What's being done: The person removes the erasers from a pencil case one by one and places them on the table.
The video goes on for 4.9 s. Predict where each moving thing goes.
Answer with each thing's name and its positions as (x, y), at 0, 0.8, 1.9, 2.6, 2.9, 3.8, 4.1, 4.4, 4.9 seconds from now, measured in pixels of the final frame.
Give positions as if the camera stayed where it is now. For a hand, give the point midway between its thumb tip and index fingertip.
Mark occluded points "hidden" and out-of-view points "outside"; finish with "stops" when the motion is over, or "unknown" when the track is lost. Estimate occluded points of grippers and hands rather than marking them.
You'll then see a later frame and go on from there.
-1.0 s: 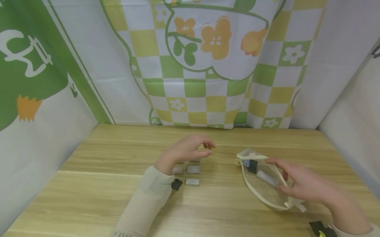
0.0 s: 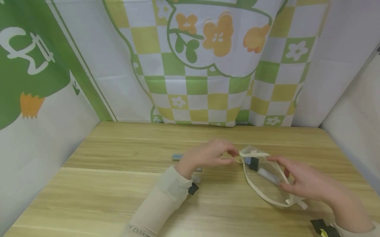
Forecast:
long white eraser: (268, 176) (268, 176) (268, 176) (268, 176) (268, 177) (266, 187) (265, 190) (263, 192) (263, 193)
left hand: (230, 158) (241, 165) (253, 174) (262, 177) (262, 178) (256, 185) (253, 188) (252, 191) (252, 191)

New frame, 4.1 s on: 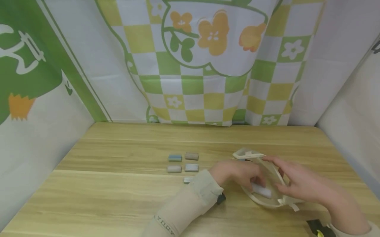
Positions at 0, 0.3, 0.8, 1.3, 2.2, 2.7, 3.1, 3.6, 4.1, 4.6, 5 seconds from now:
long white eraser: (261, 190) (260, 192) (259, 193) (257, 189) (252, 182) (243, 177) (236, 175) (226, 174) (220, 171) (215, 171) (206, 170)
left hand: (250, 188) (249, 191) (249, 191) (245, 187) (241, 180) (233, 175) (227, 174) (219, 173) (213, 171) (207, 170) (199, 170)

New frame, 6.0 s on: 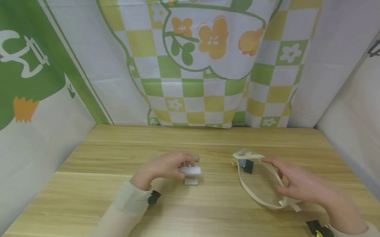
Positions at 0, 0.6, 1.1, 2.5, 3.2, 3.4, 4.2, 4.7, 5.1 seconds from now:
long white eraser: (189, 170) (182, 172) (177, 174) (173, 180) stops
left hand: (184, 169) (176, 170) (171, 173) (166, 179) (167, 179) (167, 178) (184, 171) (207, 168) (223, 168)

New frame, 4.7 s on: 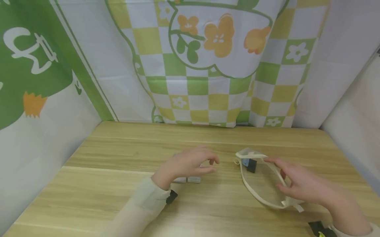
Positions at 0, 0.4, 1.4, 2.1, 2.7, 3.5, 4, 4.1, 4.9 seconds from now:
black eraser: (252, 166) (252, 166) (252, 166) (256, 169) (259, 172) (267, 187) (263, 190) stops
light blue eraser: (245, 162) (245, 162) hidden hidden hidden (257, 185) (254, 189) stops
left hand: (211, 166) (226, 166) (251, 175) (254, 171) (253, 174) (255, 184) (253, 189) stops

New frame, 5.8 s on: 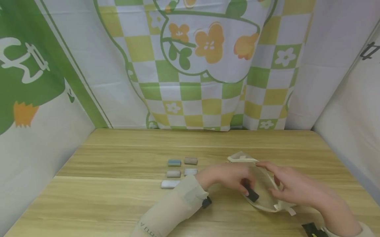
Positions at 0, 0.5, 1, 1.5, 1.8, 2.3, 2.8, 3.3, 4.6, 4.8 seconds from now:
black eraser: (251, 192) (241, 187) (229, 187) (218, 185) (214, 185) (205, 187) (195, 190) (191, 194) stops
left hand: (242, 191) (233, 185) (221, 185) (211, 185) (207, 184) (198, 186) (189, 189) (184, 193) (187, 191) (188, 190)

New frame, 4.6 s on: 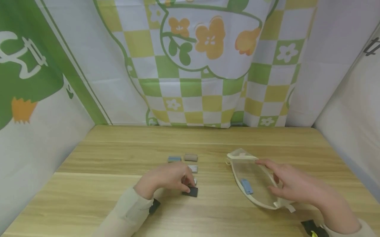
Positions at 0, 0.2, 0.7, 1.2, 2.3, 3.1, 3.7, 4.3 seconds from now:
left hand: (187, 188) (188, 187) (197, 180) (210, 171) (235, 179) (243, 188) (241, 190) (239, 191)

